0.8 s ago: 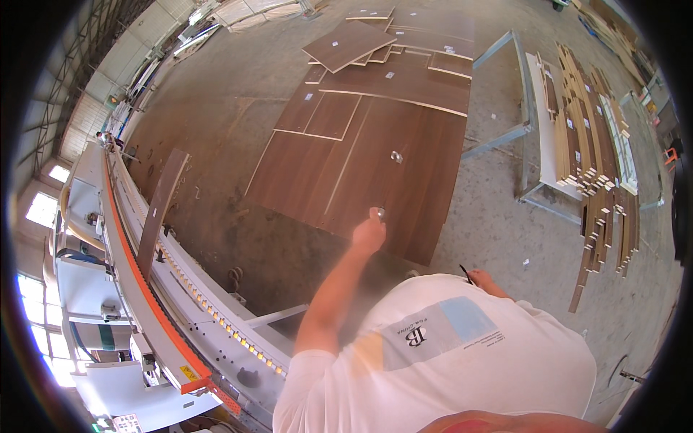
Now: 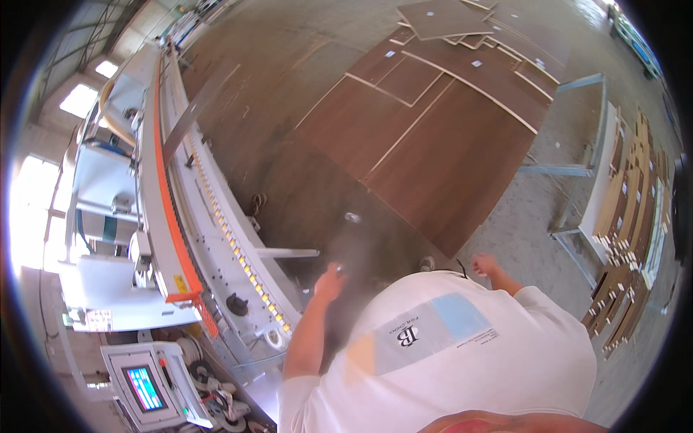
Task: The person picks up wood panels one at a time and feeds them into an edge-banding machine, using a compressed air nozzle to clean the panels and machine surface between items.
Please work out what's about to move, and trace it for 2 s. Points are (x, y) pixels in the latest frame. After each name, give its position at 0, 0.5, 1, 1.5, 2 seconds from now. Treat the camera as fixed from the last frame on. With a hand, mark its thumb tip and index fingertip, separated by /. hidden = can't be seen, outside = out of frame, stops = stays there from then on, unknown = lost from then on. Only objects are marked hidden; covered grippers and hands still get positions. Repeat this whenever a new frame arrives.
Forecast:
support rail with yellow rollers: (225, 229) (221, 268) (230, 268) stops
red air nozzle: hidden (204, 404) (211, 410) (217, 394) (197, 411)
left hand: (345, 277)/(336, 268) (320, 348)/(313, 338) (223, 407)/(224, 409) (219, 394)/(217, 393) (195, 320)/(191, 313)
right hand: (472, 257)/(472, 263) (400, 211)/(408, 221) (414, 261)/(419, 258) (430, 266)/(438, 268) (456, 289)/(459, 289)

